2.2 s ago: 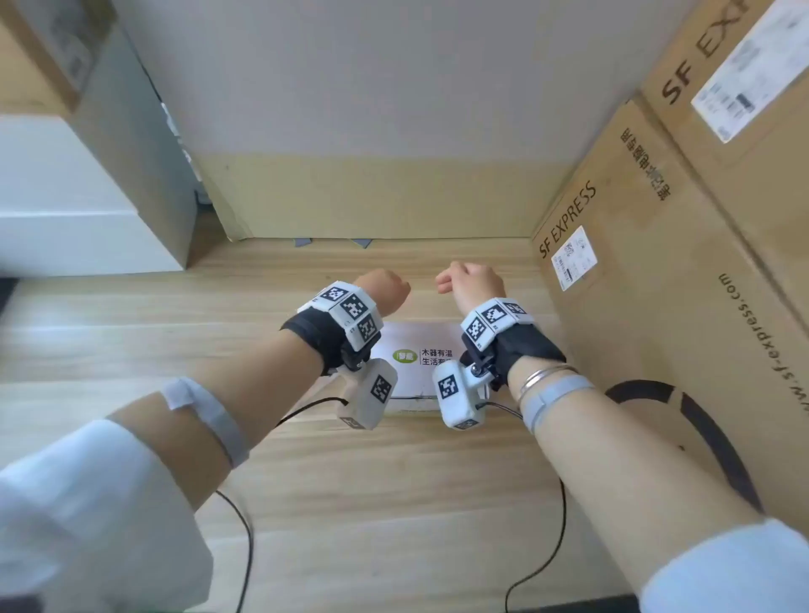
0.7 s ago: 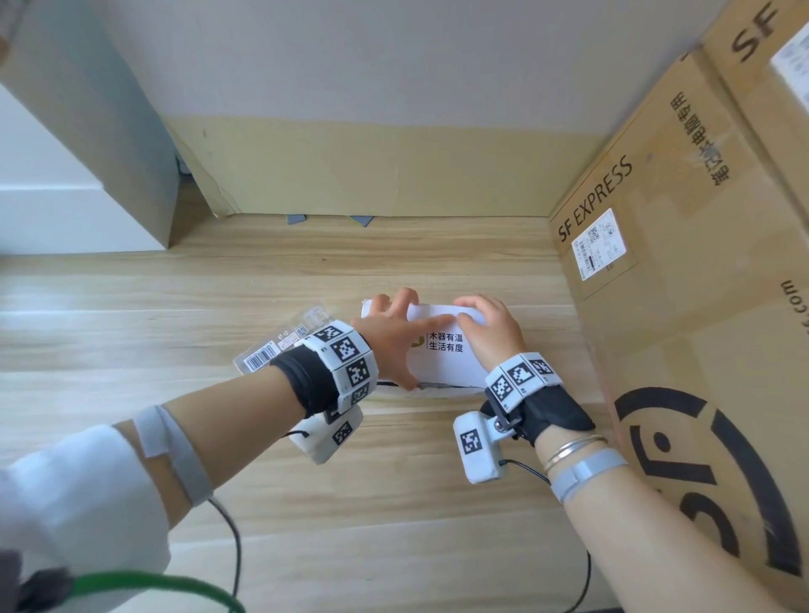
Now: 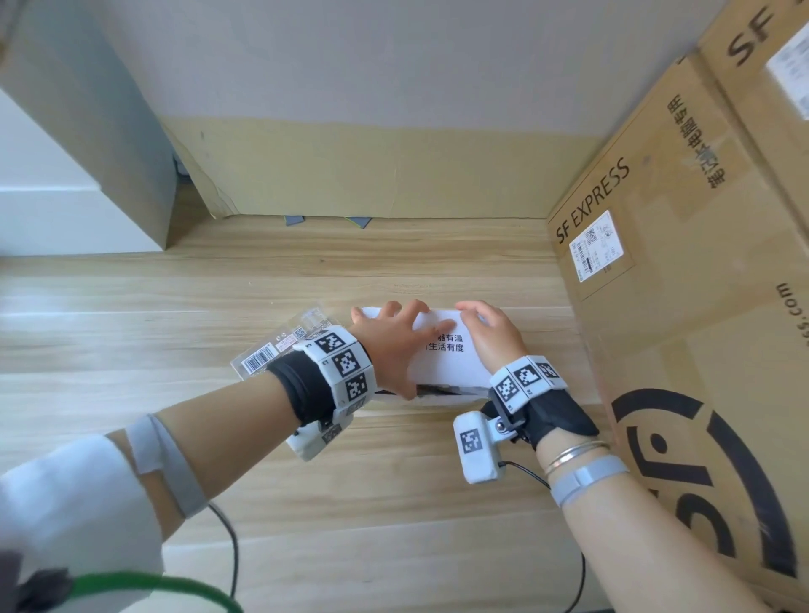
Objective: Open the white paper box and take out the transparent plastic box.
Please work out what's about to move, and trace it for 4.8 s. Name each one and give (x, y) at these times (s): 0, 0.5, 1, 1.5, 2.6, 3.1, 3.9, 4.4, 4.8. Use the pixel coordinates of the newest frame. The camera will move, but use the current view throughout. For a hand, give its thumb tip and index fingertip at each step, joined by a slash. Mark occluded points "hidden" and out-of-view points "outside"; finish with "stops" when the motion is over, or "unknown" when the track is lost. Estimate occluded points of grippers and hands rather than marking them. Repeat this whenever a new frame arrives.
white paper box: (432, 354) (426, 343) (418, 343) (422, 344) (433, 348) (450, 347) (459, 346) stops
transparent plastic box: (278, 345) (278, 345) (278, 345) (278, 345) (278, 345) (278, 345) (278, 345) (280, 346) (289, 321)
left hand: (412, 395)/(449, 323) (397, 268)/(400, 198) (392, 319)/(404, 292) (391, 323)/(412, 324) (378, 338)/(367, 325) (390, 336)/(387, 326) (304, 309)/(304, 299) (299, 296)/(296, 299) (287, 266)/(285, 272)
right hand: (467, 308)/(453, 303) (471, 309)/(472, 300) (450, 355)/(479, 273) (464, 360)/(472, 273) (511, 328)/(529, 298) (518, 346)/(519, 315) (349, 330)/(351, 307) (327, 324)/(339, 313) (324, 318)/(321, 312)

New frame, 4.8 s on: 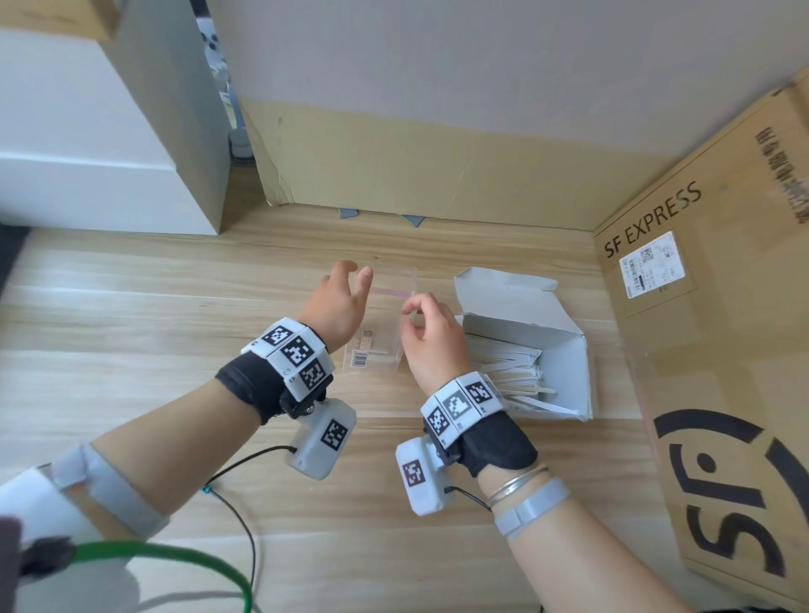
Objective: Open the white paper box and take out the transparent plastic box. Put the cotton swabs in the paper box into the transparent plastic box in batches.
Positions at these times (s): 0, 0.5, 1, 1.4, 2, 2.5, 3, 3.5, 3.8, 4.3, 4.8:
white paper box: (521, 355) (521, 355) (517, 347) (511, 351) (522, 339) (524, 337) (526, 338) (525, 336) (526, 337) (528, 337) (517, 359)
transparent plastic box: (380, 324) (388, 345) (380, 335) stops
bunch of wrapped cotton swabs: hidden hidden hidden hidden hidden hidden hidden hidden (489, 370) (482, 377) (523, 331)
left hand: (370, 265)/(357, 269) (373, 292)/(362, 266) (471, 358)/(464, 327) (453, 354)/(447, 343) (446, 373)/(448, 325) (449, 367)/(450, 321) (449, 369)/(450, 324) (448, 367)/(449, 323) (447, 368)/(448, 324) (450, 366)/(449, 322) (452, 360)/(459, 333)
right hand: (403, 320)/(399, 314) (443, 343)/(428, 315) (515, 355)/(494, 354) (519, 357)/(498, 355) (501, 373)/(498, 357) (491, 399)/(482, 353) (491, 387)/(481, 354) (497, 381)/(482, 358) (489, 382)/(479, 358) (491, 386)/(481, 372) (492, 341)/(496, 319)

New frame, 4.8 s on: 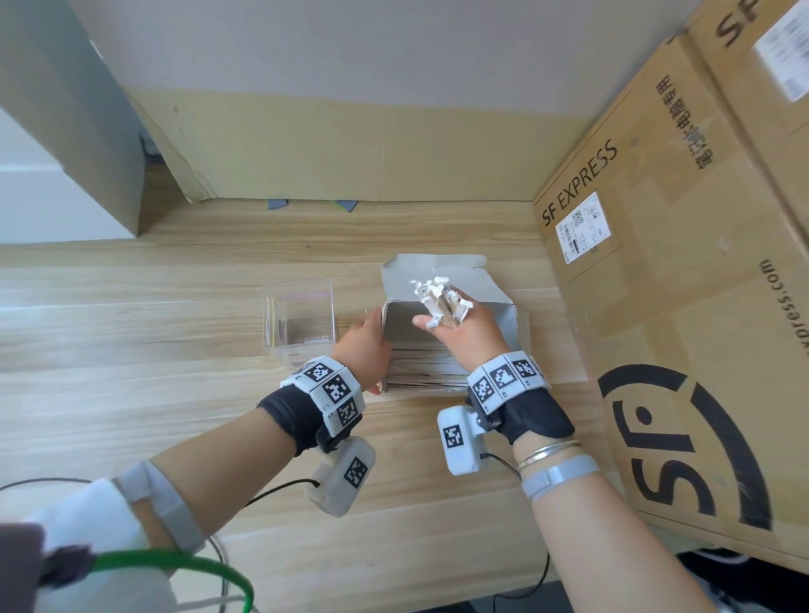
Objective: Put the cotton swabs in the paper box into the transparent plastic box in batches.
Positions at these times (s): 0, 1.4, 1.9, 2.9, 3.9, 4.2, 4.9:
white paper box: (447, 334) (454, 324) (454, 324) (452, 321) (476, 321) (476, 322) (471, 318)
transparent plastic box: (301, 320) (320, 333) (320, 329) stops
bunch of wrapped cotton swabs: (441, 303) (343, 271) (319, 315) stops
left hand: (382, 341)/(390, 314) (284, 289)/(309, 279) (291, 280)/(313, 269) (389, 341)/(400, 273) (391, 344)/(400, 268) (391, 344)/(397, 268) (388, 346)/(393, 267)
right hand: (415, 317)/(421, 295) (296, 275)/(325, 266) (340, 292)/(344, 278) (428, 331)/(420, 332) (443, 355)/(440, 329) (443, 352)/(440, 339) (438, 345)/(429, 328)

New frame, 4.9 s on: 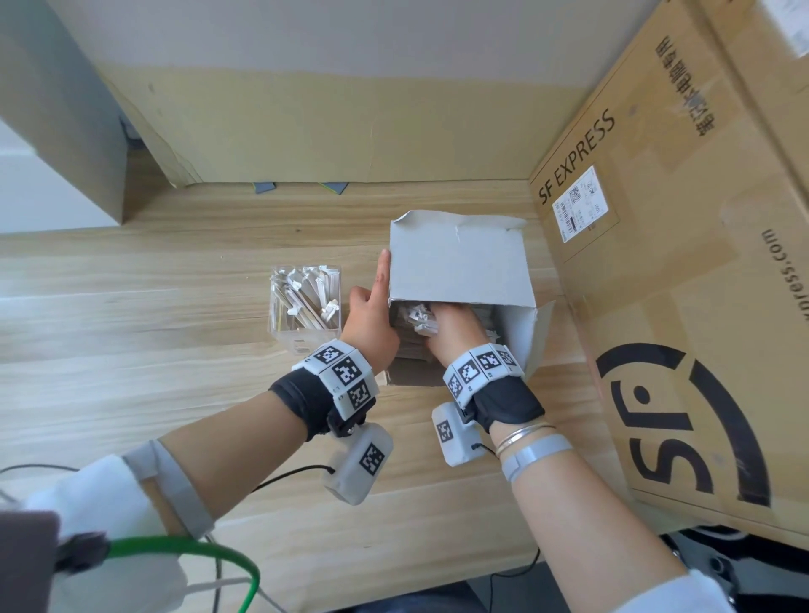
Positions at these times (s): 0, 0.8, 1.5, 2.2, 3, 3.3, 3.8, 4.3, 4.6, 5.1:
white paper box: (461, 298) (451, 291) (428, 294) stops
transparent plastic box: (306, 311) (306, 311) (306, 311) (306, 311) (306, 311) (306, 311) (306, 311) (315, 325) (304, 324) (308, 326)
bunch of wrapped cotton swabs: (421, 320) (425, 295) (417, 259) (420, 278) (452, 268) (448, 275) (432, 256) (346, 236) (333, 252) (319, 285)
left hand: (379, 329)/(382, 248) (378, 323)/(373, 262) (346, 283)/(361, 246) (343, 293)/(360, 267) (404, 297)/(416, 279) (407, 272)/(420, 270) (337, 271)/(345, 235) (322, 285)/(323, 260) (290, 269)/(308, 264) (283, 277)/(311, 266)
right hand: (431, 328)/(421, 311) (397, 308)/(412, 306) (384, 262)/(401, 279) (406, 293)/(410, 287) (419, 273)/(429, 277) (414, 276)/(417, 273) (402, 251)/(413, 264) (316, 211)/(327, 221) (309, 227)/(318, 235) (283, 301)/(296, 289)

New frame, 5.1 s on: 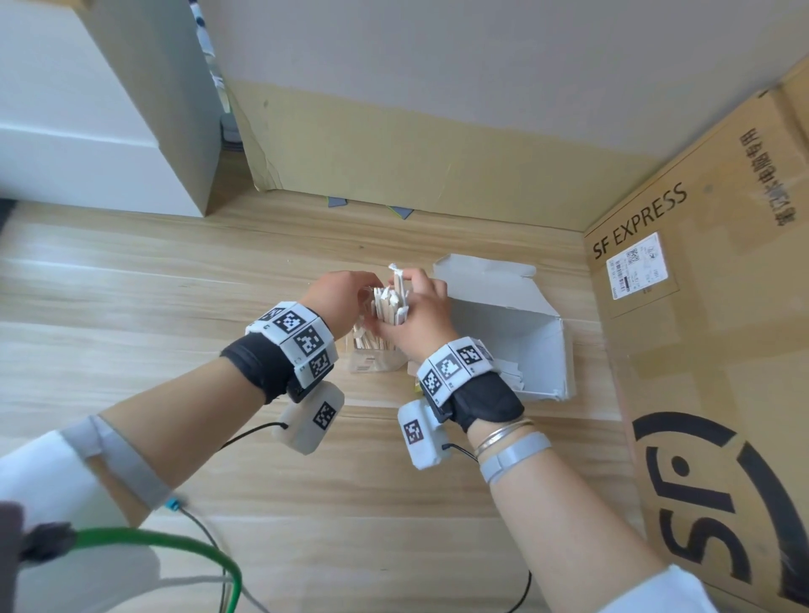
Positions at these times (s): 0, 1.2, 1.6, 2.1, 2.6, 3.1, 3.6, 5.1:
white paper box: (503, 331) (503, 331) (503, 331) (503, 331) (522, 334) (543, 340) (539, 346) (541, 347)
transparent plastic box: (375, 344) (383, 342) (391, 341) (375, 326) stops
left hand: (355, 292)/(380, 286) (400, 270)/(389, 293) (390, 294)/(388, 291) (433, 291)/(444, 280) (441, 340)/(463, 284) (446, 341)/(462, 268) (436, 350)/(462, 287) (432, 349)/(459, 288)
right hand: (356, 316)/(367, 306) (396, 310)/(407, 306) (411, 302)/(415, 300) (450, 296)/(451, 308) (490, 325)/(484, 334) (487, 348)/(483, 335) (468, 369)/(469, 356) (472, 382)/(471, 368)

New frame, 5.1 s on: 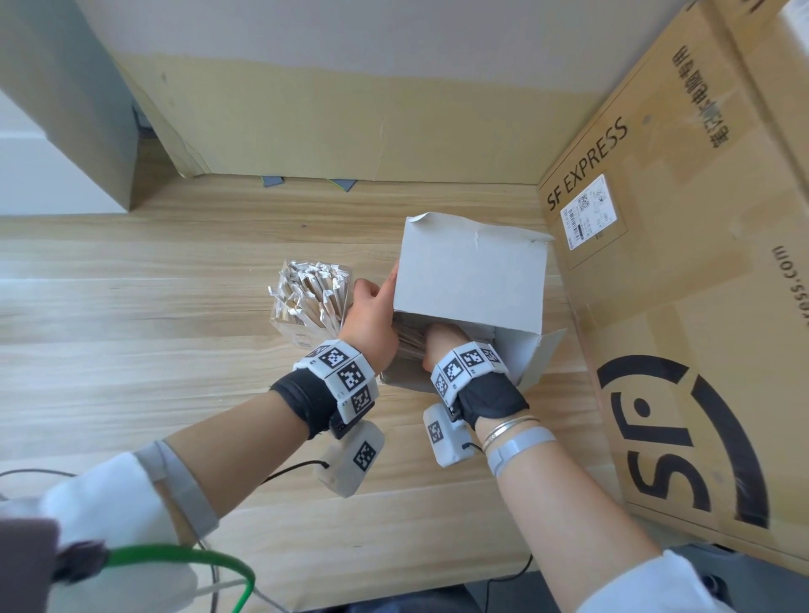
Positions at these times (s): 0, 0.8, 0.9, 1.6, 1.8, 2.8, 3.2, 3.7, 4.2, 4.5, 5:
white paper box: (468, 303) (464, 292) (463, 290) (429, 303) stops
transparent plastic box: (310, 308) (310, 308) (310, 308) (310, 308) (310, 308) (310, 308) (321, 322) (316, 326) (315, 327) (308, 325) (306, 324)
bunch of wrapped cotton swabs: (412, 341) (428, 313) (424, 308) (479, 253) (486, 238) (444, 232) (393, 221) (344, 239) (338, 274) (329, 267) (339, 270)
left hand: (377, 321)/(398, 255) (379, 315)/(375, 240) (380, 310)/(375, 237) (426, 317)/(426, 264) (449, 326)/(421, 305) (375, 266)/(364, 235) (328, 291)/(339, 256) (309, 287)/(324, 272) (306, 275)/(320, 265) (303, 240)/(326, 249) (314, 239)/(334, 236)
right hand: (430, 351)/(430, 337) (431, 333)/(429, 334) (420, 339)/(428, 335) (449, 243)/(457, 262) (454, 222)/(459, 245) (411, 218)/(417, 239) (359, 199)/(363, 224) (305, 235)/(315, 257) (310, 289)/(320, 274) (299, 275)/(296, 242) (317, 268)/(322, 253)

